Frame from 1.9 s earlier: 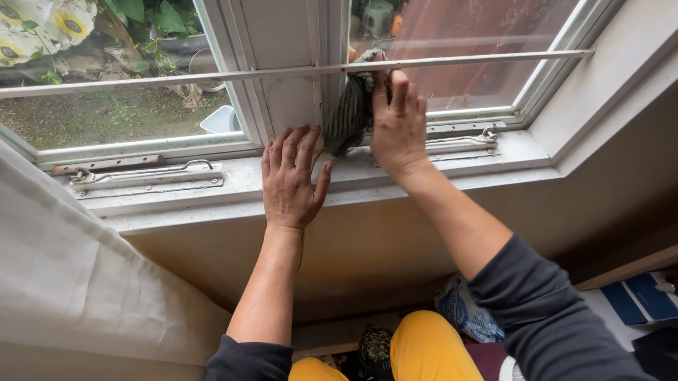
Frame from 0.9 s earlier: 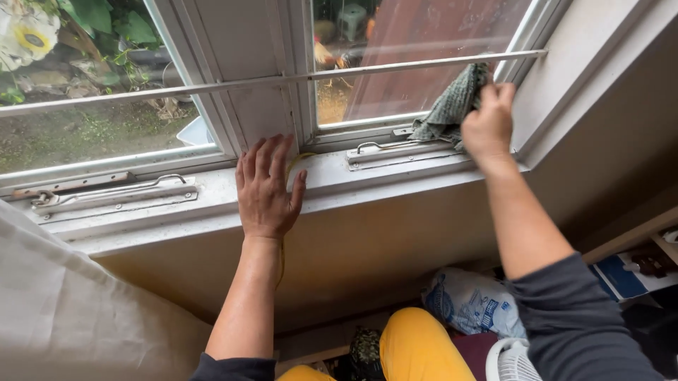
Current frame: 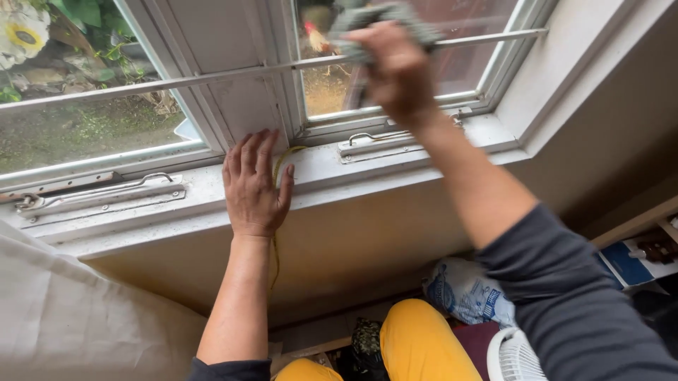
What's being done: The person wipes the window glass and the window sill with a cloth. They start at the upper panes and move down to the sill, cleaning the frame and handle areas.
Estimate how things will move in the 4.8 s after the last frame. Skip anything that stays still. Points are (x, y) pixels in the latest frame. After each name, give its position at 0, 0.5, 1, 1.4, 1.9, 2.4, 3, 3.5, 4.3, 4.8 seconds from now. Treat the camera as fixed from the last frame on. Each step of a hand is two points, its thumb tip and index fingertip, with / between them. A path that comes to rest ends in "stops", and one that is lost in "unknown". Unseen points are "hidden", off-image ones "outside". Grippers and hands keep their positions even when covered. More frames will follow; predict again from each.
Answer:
gray-green cleaning cloth: (383, 25) (356, 2) outside outside (240, 48) (226, 56) (257, 91) (316, 97) (248, 127) (291, 147)
left hand: (288, 163)/(275, 131) (290, 166)/(277, 133) (297, 166)/(283, 134) (292, 167)/(277, 135) (280, 168)/(261, 138) (275, 169)/(252, 140) (270, 166)/(261, 148) (257, 183)/(224, 146) (239, 188)/(207, 152) (233, 190)/(200, 157)
right hand: (368, 52)/(358, 31) (330, 52)/(315, 12) outside (264, 40)/(228, 19) (223, 67)/(188, 40) (193, 68)/(190, 47) (244, 107)/(223, 94) (320, 117)/(261, 118) (260, 150)/(248, 138) (281, 196)/(298, 185)

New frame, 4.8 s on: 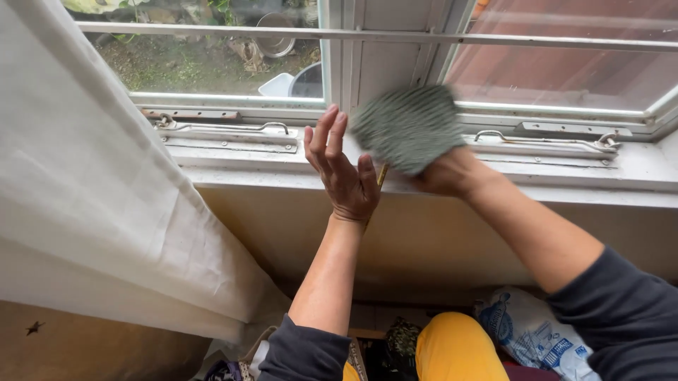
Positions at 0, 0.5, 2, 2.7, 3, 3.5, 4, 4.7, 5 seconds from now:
gray-green cleaning cloth: (408, 129) (436, 118) (300, 143) (216, 134) (282, 158) (106, 152) (326, 173) (124, 155) (173, 160)
left hand: (365, 158)/(344, 116) (349, 148)/(333, 108) (293, 137)/(287, 125) (229, 156)/(231, 139) (271, 175)/(284, 167) (121, 167)/(103, 161) (316, 197)/(326, 183) (123, 174)/(118, 163) (178, 166)/(165, 163)
right hand: (385, 177)/(400, 171) (415, 137)/(414, 131) (471, 140)/(465, 137) (462, 137)/(462, 141) stops

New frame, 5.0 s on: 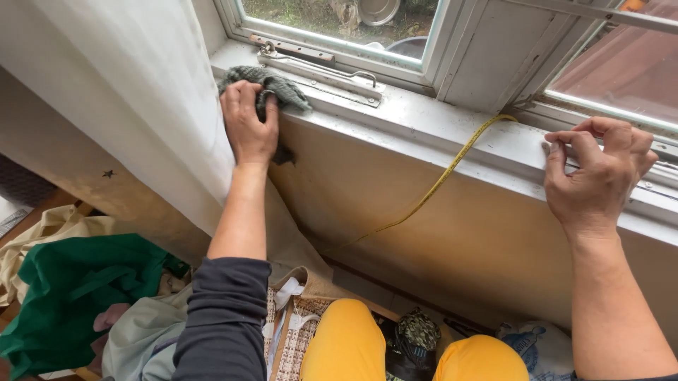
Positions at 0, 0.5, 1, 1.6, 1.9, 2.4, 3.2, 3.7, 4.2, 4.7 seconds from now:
gray-green cleaning cloth: (267, 90) (229, 49) (228, 56) (371, 129) (328, 132) (309, 71) (273, 92) (339, 135) (289, 118) (279, 99)
left hand: (270, 97)/(260, 91) (235, 68)/(236, 54) (215, 71)/(229, 52) (362, 152)/(368, 135) (306, 134)/(323, 118) (306, 92)/(308, 76) (267, 111)/(272, 98) (373, 160)/(384, 145) (260, 113)/(283, 91) (325, 98)/(346, 90)

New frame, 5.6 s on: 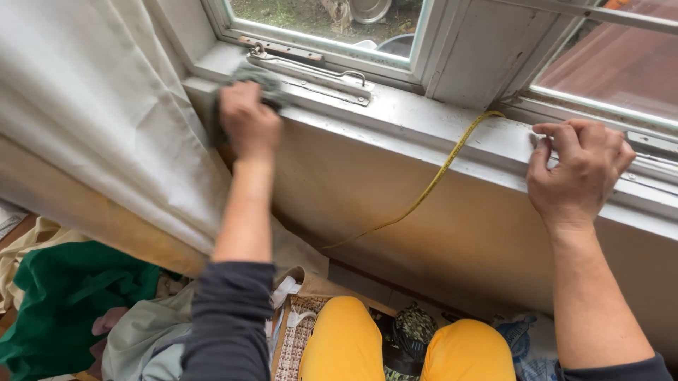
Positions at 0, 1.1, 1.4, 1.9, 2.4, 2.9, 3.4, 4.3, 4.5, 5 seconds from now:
gray-green cleaning cloth: (249, 90) (416, 96) (412, 104) (403, 110) (424, 129) (421, 129) (384, 117) (315, 128) (409, 159) (319, 121)
left hand: (256, 112)/(259, 102) (435, 122)/(426, 112) (428, 143)/(418, 119) (430, 135)/(416, 129) (456, 164)/(455, 154) (455, 164)/(443, 151) (449, 134)/(439, 116) (331, 145)/(324, 125) (427, 181)/(426, 174) (317, 130)/(312, 124)

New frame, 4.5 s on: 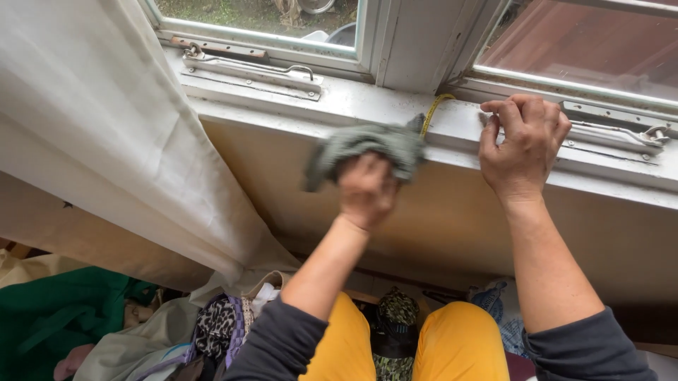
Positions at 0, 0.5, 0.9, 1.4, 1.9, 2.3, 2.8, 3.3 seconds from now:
gray-green cleaning cloth: (368, 148) (272, 119) (239, 113) (198, 95) (168, 69) (181, 69) (310, 110) (132, 90)
left hand: (388, 169)/(387, 161) (270, 128)/(265, 122) (249, 134)/(245, 125) (200, 99)/(189, 99) (177, 73)/(173, 84) (180, 75)/(183, 76) (323, 129)/(319, 109) (144, 98)/(137, 98)

